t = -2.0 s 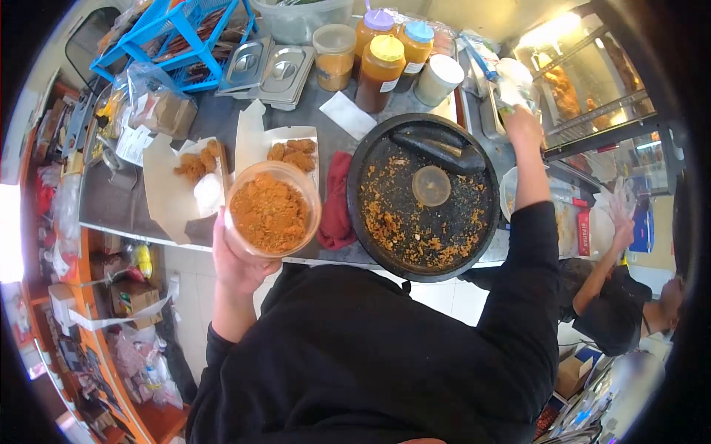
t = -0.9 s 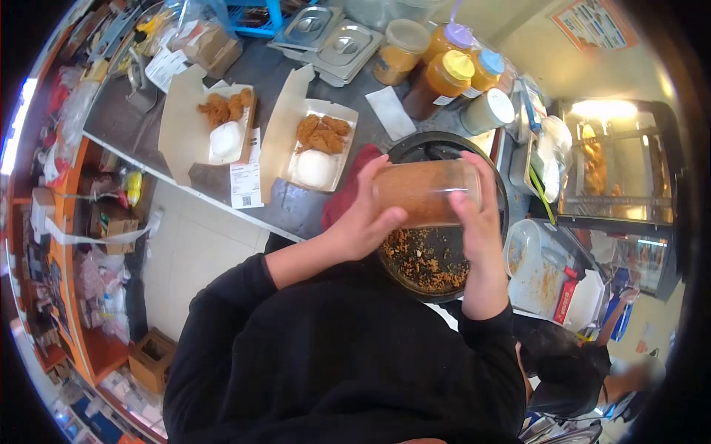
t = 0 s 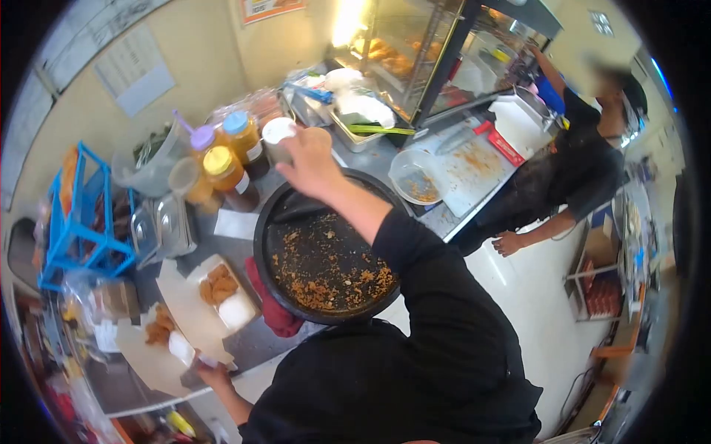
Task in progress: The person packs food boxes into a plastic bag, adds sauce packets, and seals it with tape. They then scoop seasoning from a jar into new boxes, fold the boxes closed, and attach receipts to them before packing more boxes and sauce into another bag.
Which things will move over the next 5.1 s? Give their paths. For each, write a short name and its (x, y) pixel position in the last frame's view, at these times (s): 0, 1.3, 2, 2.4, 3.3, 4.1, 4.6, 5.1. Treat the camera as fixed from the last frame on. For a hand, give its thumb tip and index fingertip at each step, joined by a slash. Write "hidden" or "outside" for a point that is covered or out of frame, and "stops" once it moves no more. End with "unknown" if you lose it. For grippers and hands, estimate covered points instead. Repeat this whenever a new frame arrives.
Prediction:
order receipt with QR code: (208, 360) (101, 382) (104, 384) (106, 373) (109, 391) (89, 402) (80, 387) (74, 373)
printed food box with chicken and rice: (217, 297) (201, 295) (193, 313) (189, 323) stops
bunch of dark sauce packets: hidden hidden hidden hidden hidden (36, 230) (46, 209) (39, 201)
left hand: (223, 357)/(206, 354) (101, 407)/(97, 392) (99, 404)/(94, 387) (106, 395)/(102, 379) (110, 408)/(103, 395) (89, 413)/(83, 401) (81, 398)/(77, 388) (74, 382)/(70, 371)
right hand: (282, 168)/(287, 144) (177, 341)/(175, 324) (128, 319)/(138, 324) (103, 214)/(105, 207) (77, 166)/(82, 158) (36, 221)/(36, 214) (46, 211)/(44, 200) (32, 196)/(33, 187)

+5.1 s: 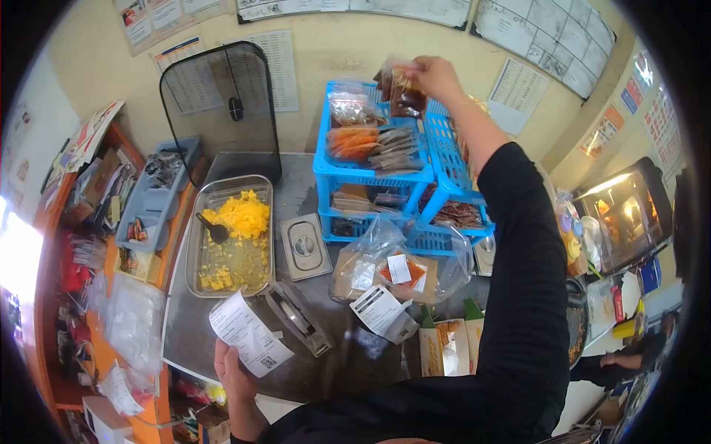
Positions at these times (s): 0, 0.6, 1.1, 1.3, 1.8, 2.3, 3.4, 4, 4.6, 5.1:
order receipt with QR code: (249, 334) (259, 329) (238, 342) (230, 340) (241, 326) (257, 320) (240, 322) (279, 391) (352, 421) (300, 373)
bunch of dark sauce packets: (404, 89) (457, 157) hidden hidden hidden (464, 160) (464, 160) (464, 160) hidden hidden
bunch of brown sauce packets: (351, 104) (351, 104) (346, 99) (348, 100) (350, 104) (445, 106) hidden hidden hidden hidden
small brown sauce packet: hidden hidden hidden hidden hidden (377, 120) (352, 92) (524, 267) (470, 377) (470, 377)
small brown sauce packet: hidden hidden hidden hidden hidden (354, 96) (345, 88) (527, 271) (532, 346) hidden
left hand: (233, 347)/(231, 324) (242, 343)/(241, 320) (223, 357)/(218, 335) (218, 355)/(213, 335) (228, 338)/(224, 316) (241, 334)/(239, 311) (228, 338)/(226, 318) (268, 415)/(257, 386) (340, 439)/(330, 420) (308, 386)/(289, 371)
right hand: (407, 73)/(414, 66) (458, 147)/(466, 136) (349, 119)/(361, 88) (357, 114)/(361, 85) (348, 103)/(354, 97) (447, 98)/(448, 96) (353, 82)/(356, 76) (536, 251)/(534, 241) (536, 338)/(539, 324) (425, 393)/(434, 371)

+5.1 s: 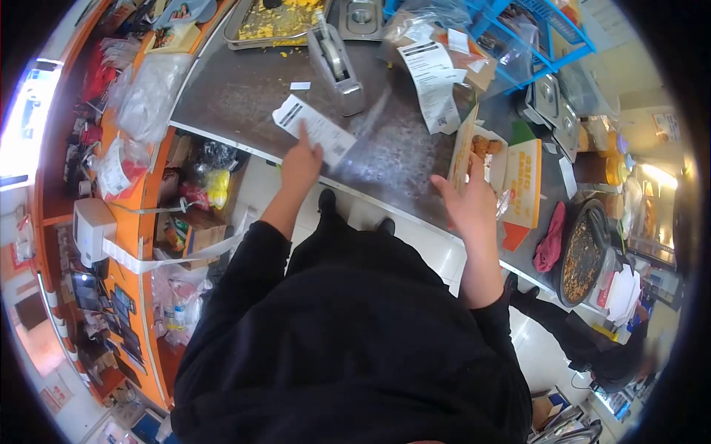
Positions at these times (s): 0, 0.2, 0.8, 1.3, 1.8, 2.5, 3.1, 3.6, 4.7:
order receipt with QR code: (314, 130) (330, 125) stops
printed food box with wings and rice: (480, 161) (471, 165) (410, 187) (407, 186) (418, 181) (417, 176) (423, 176) (425, 178) (422, 137)
printed food box with chicken and rice: (523, 184) (523, 184) (523, 184) (523, 184) (523, 184) (523, 184) (523, 184) (523, 184) (509, 195)
left hand: (318, 146)/(302, 124) (335, 135)/(325, 114) (340, 120)/(325, 106) (364, 193)/(366, 183) (382, 177)/(378, 168) (394, 175)/(376, 158) (399, 170)/(383, 148) (427, 167)/(429, 143) (437, 183)/(449, 118)
right hand: (456, 177)/(473, 153) (456, 188)/(458, 166) (473, 222)/(466, 205) (467, 227)/(464, 214) (470, 216)/(472, 212) (450, 188)/(456, 195) (461, 186)/(476, 182) (453, 166)/(453, 161) (520, 247)/(520, 241)

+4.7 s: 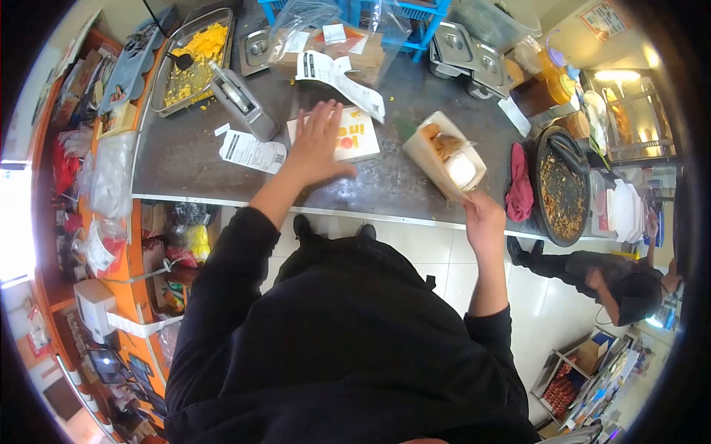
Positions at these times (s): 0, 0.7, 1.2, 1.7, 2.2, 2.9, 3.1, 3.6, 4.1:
printed food box with chicken and rice: (447, 157) (425, 189) (426, 189) (423, 190) (422, 194) (357, 182) (330, 176) hidden hidden
long white label strip: (150, 327) (150, 327) (150, 327) (150, 327) (150, 327) (150, 327) (150, 327) (129, 334) (116, 358)
left hand: (355, 172)/(340, 107) (401, 205)/(384, 195) (401, 196)/(379, 183) (411, 183)/(397, 164) (428, 193)/(416, 162) (340, 213)/(331, 167) (248, 235)/(217, 215) (128, 327)/(128, 331) (140, 345)/(132, 334)
right hand: (466, 202)/(464, 196) (459, 188)/(461, 181) (452, 190)/(464, 177) (455, 180)/(457, 166) (440, 178)/(440, 171) (355, 163)/(352, 155) (329, 154)/(329, 147) (141, 313)/(140, 313) (126, 329)/(123, 329)

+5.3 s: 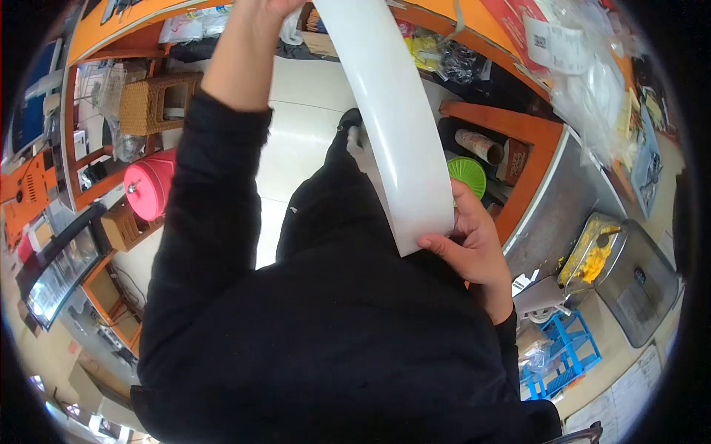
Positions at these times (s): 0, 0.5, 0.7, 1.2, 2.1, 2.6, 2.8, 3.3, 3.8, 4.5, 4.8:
long white label strip: (400, 122) (490, 181) (543, 160) (544, 153) (495, 111) (483, 163) (485, 174) (507, 200) (510, 200) (504, 205) (502, 256)
small white item sticker: hidden hidden hidden (528, 355) (567, 254) (509, 375) (472, 363) (463, 351) (478, 353) hidden hidden
small white item sticker: hidden hidden hidden (569, 327) hidden hidden hidden hidden hidden hidden (509, 355)
white order number sticker: hidden hidden (589, 259) (614, 301) (592, 202) hidden hidden hidden hidden hidden (547, 335)
right hand: (422, 237)/(424, 182) (553, 260)/(576, 202) (647, 242)/(661, 188) unknown

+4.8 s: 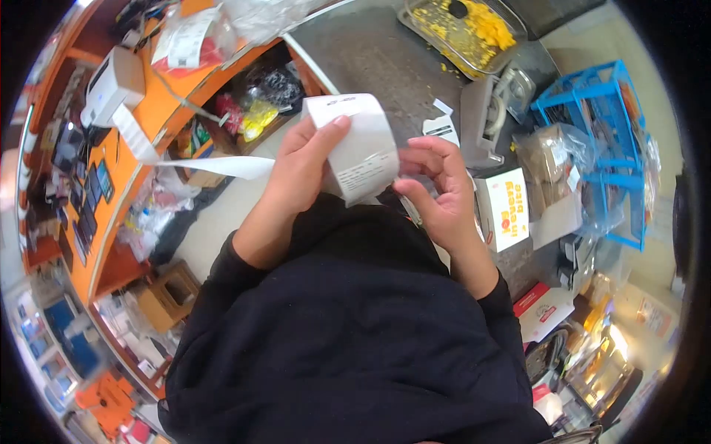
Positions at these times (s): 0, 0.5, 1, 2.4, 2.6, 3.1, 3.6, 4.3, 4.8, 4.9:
long white label strip: (355, 139) (353, 140) (391, 151) (383, 141) (395, 150) (382, 174) (364, 157) (307, 118) (217, 149) (217, 149)
small white item sticker: (367, 175) (363, 182) (399, 196) (524, 204) hidden hidden hidden hidden hidden hidden
white order number sticker: (341, 103) (350, 106) (397, 121) (386, 119) (403, 136) (400, 177) (379, 171) (472, 131) (458, 138) (452, 139)
left hand: (340, 114)/(355, 108) (347, 119)/(368, 123) (395, 131)/(409, 139) (384, 136)/(388, 131) (404, 168)/(408, 139) (383, 171)/(394, 167) (368, 137)/(383, 154) (300, 89)/(277, 93) (424, 169)/(436, 155) (423, 167)/(434, 154)
right hand: (404, 171)/(405, 147) (381, 178)/(387, 160) (414, 189)/(427, 177) (526, 202)/(528, 201) (525, 202)/(527, 205) (414, 176)/(415, 157) (393, 166)/(402, 157) (476, 137)/(483, 130) (464, 138)/(468, 135) (459, 139)/(464, 137)

